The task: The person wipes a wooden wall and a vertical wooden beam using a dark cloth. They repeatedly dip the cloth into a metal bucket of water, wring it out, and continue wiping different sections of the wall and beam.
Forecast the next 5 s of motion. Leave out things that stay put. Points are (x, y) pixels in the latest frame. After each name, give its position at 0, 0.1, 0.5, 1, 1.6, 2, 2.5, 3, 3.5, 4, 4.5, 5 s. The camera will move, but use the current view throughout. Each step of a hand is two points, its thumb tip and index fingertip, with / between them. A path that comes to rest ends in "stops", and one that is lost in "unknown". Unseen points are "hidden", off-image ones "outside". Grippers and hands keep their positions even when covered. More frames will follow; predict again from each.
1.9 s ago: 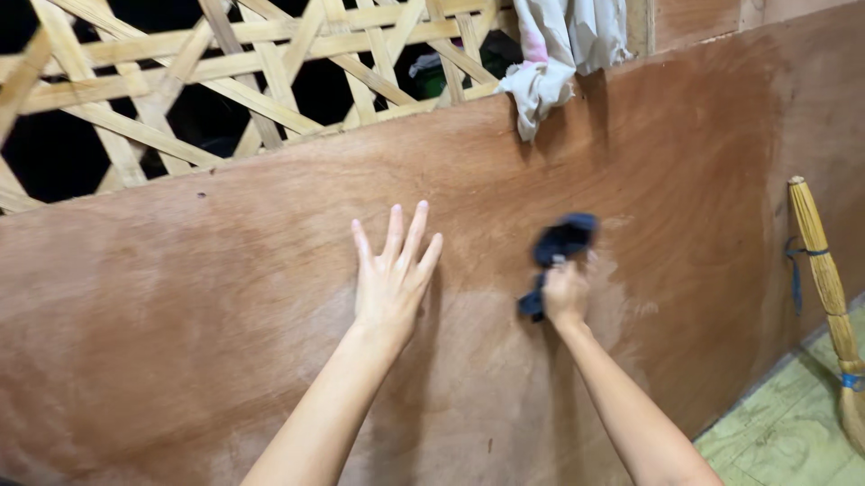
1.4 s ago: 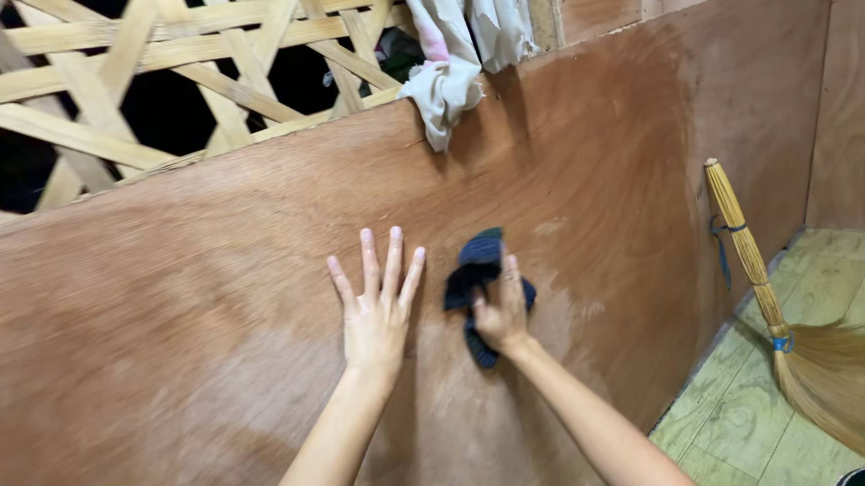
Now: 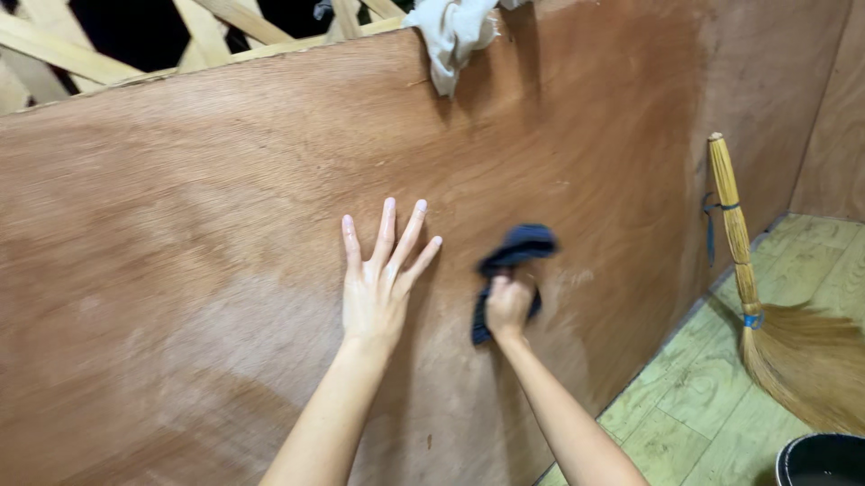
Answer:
dark blue cloth: (511, 273) (532, 290) (462, 257) (463, 258) (463, 275) (566, 312) (505, 293) (505, 310) (532, 370) (544, 397) (560, 358) (556, 332)
left hand: (402, 282)/(440, 233) (397, 280)/(438, 236) (408, 286)/(432, 241) (403, 350)/(413, 296) (411, 362)/(418, 308) (468, 357)/(475, 312) (495, 368)/(497, 335) (502, 393)/(502, 361) (488, 419)/(494, 383) (498, 428)/(503, 398) (505, 432)/(508, 402) (512, 436)/(515, 408)
right hand: (497, 273)/(499, 285) (520, 278)/(522, 282) (447, 269)/(456, 236) (443, 270)/(454, 245) (443, 287)/(449, 273) (560, 303)/(556, 310) (501, 296)/(514, 280) (486, 315)/(493, 307) (531, 353)/(533, 358) (552, 375)/(558, 387) (559, 354)/(571, 354) (553, 326)/(567, 323)

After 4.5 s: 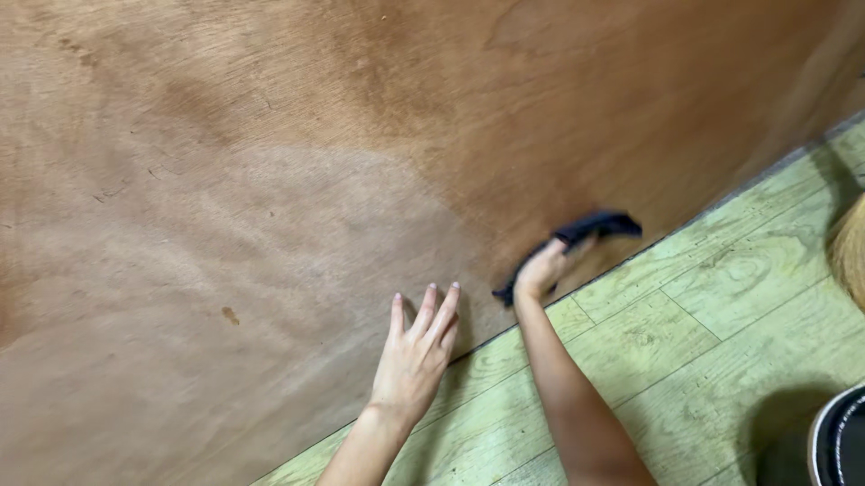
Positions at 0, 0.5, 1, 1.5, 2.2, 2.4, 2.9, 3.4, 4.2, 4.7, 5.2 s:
dark blue cloth: (568, 243) (566, 206) (519, 257) (486, 316) (486, 296) (482, 306) (425, 225) (440, 181) (397, 251) (361, 154) (361, 140)
left hand: (434, 352)/(450, 311) (448, 355)/(462, 317) (411, 378)/(420, 330) (395, 385)/(391, 341) (383, 388)/(375, 344) (382, 386)/(372, 343) (350, 377)/(341, 334) (323, 354)/(317, 314) (337, 348)/(339, 310) (226, 346)/(213, 307) (159, 349)/(132, 307)
right hand: (565, 238)/(589, 237) (562, 197)/(590, 193) (526, 231)/(541, 243) (502, 305)/(487, 314) (494, 281)/(493, 284) (496, 285)/(498, 296) (403, 225)/(444, 208) (419, 189)/(438, 151) (364, 276)/(369, 247) (334, 119)/(386, 75) (335, 119)/(361, 63)

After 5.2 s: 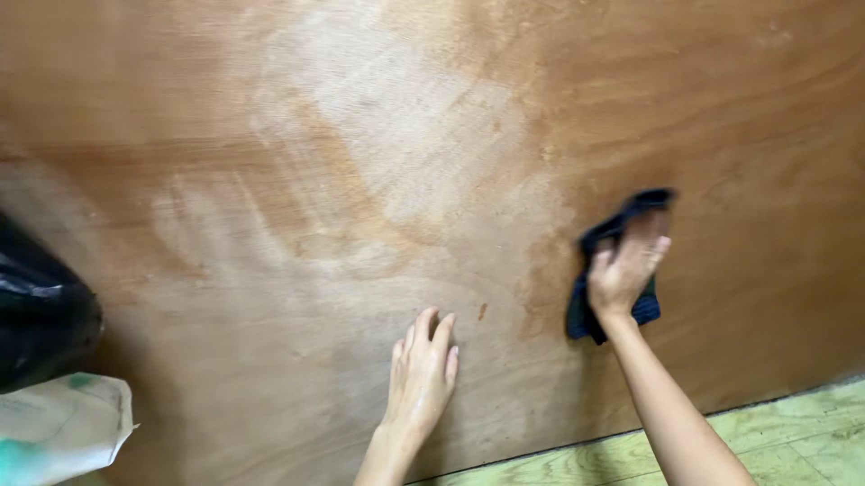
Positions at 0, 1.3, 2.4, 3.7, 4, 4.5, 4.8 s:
dark blue cloth: (616, 262) (363, 215) (333, 270) (298, 443) (265, 389) (389, 447) (309, 272)
left hand: (453, 353)/(448, 317) (332, 317)/(307, 273) (276, 397)/(238, 366) (115, 460)/(155, 451) (141, 463)/(160, 454) (228, 460)/(237, 449) (253, 441)/(262, 423)
right hand: (603, 242)/(640, 215) (336, 238)/(315, 182) (307, 268)/(258, 238) (282, 461)/(233, 456) (237, 394)/(189, 374) (388, 468)/(344, 463) (310, 275)/(273, 247)

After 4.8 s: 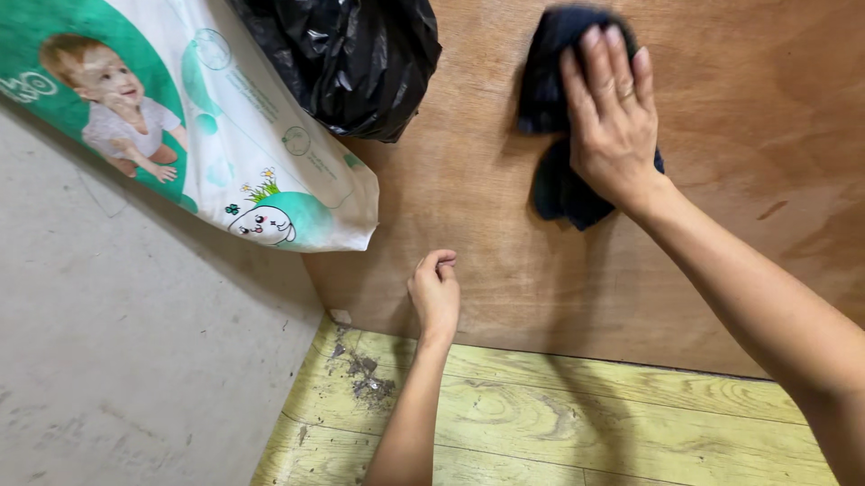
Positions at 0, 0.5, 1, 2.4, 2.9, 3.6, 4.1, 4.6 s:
dark blue cloth: (578, 119) (536, 298) (521, 275) (493, 219) (556, 364) (555, 307) (580, 213) (577, 173)
left hand: (441, 266)/(449, 255) (445, 270)/(454, 262) (408, 305)/(414, 296) (387, 342)/(386, 343) (500, 348)/(498, 352) (502, 336)/(503, 334) (472, 286)/(489, 285) (418, 258)/(433, 250)
right hand: (572, 123)/(557, 81) (535, 309)/(497, 296) (510, 275)/(482, 253) (484, 222)/(457, 191) (553, 376)/(521, 368) (550, 321)/(521, 300) (570, 211)/(578, 166) (558, 167)/(572, 117)

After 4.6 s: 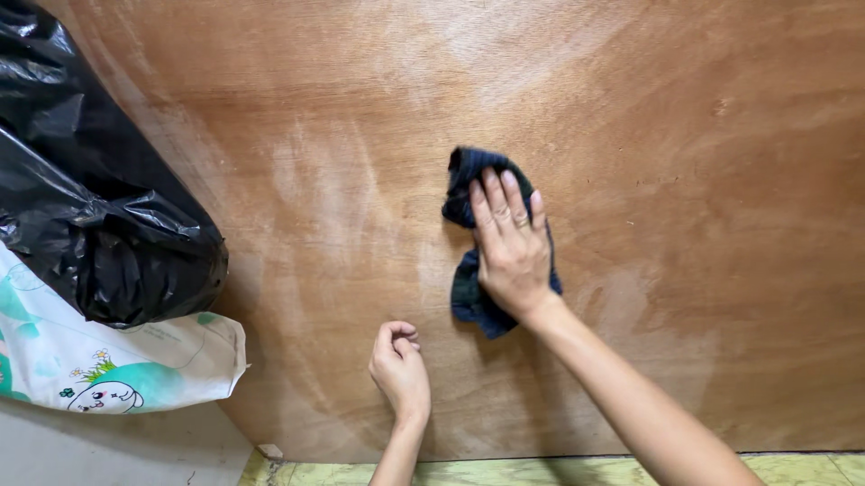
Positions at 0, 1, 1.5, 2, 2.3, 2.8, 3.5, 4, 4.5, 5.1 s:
dark blue cloth: (497, 240) (621, 305) (674, 377) (685, 420) (646, 363) (721, 332) (736, 398) (818, 403) outside (731, 386)
left hand: (398, 342)/(409, 332) (533, 371)/(543, 355) (599, 387)/(609, 374) (598, 421)/(609, 416) (592, 416)/(600, 413) (603, 411)/(612, 409) (641, 424)/(654, 419) (713, 433)/(732, 415) (707, 435)/(723, 418) (625, 416)/(638, 397)
right hand: (483, 239)/(474, 200) (615, 300)/(588, 280) (672, 395)/(627, 381) (678, 437)/(637, 427) (650, 378)/(615, 357) (709, 329)/(683, 309) (780, 383)/(786, 386) (859, 398)/outside outside (839, 348)/(858, 370)

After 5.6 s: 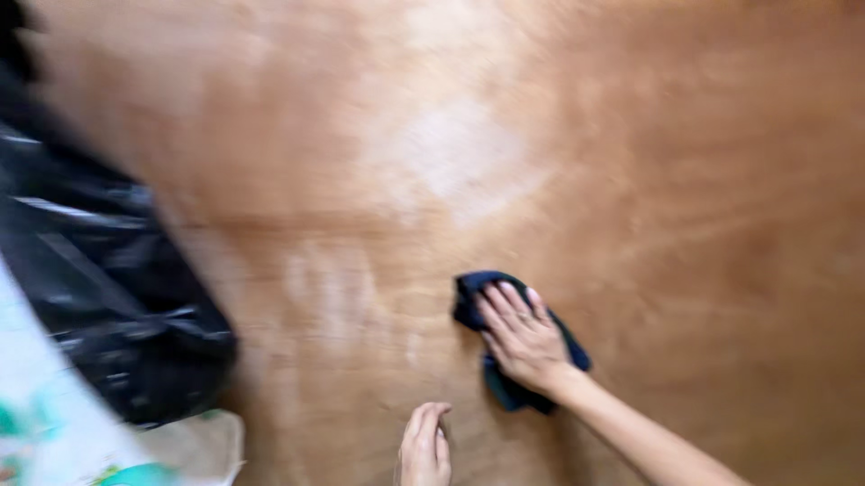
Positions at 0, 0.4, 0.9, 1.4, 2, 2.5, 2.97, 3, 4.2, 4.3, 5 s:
dark blue cloth: (516, 340) (497, 203) (314, 178) (239, 183) (205, 264) (251, 309) (180, 157) (200, 140) (339, 235) (334, 279) (322, 287)
black plastic bag: (95, 263) (95, 263) (114, 300) (91, 323) (84, 315) (103, 308) (105, 310) (105, 309) (156, 249) (177, 252) (122, 300)
white and teal diaper bag: (68, 418) (68, 418) (68, 418) (68, 418) (68, 418) (68, 418) (68, 418) (68, 418) (68, 418) (68, 418) (20, 417)
left hand: (437, 426)/(447, 400) (333, 263)/(336, 251) (179, 254)/(162, 229) (145, 306)/(105, 281) (138, 302)/(86, 271) (140, 303)/(93, 272) (136, 298)/(85, 273) (136, 297)/(85, 275) (246, 306)/(272, 273) (324, 343)/(311, 322) outside/(262, 421)
right hand: (488, 332)/(483, 295) (464, 183)/(477, 132) (275, 161)/(239, 105) (203, 167)/(158, 120) (162, 269)/(111, 243) (209, 324)/(177, 309) (159, 128)/(100, 85) (178, 115)/(120, 71) (317, 226)/(275, 191) (314, 271)/(267, 242) (302, 285)/(259, 255)

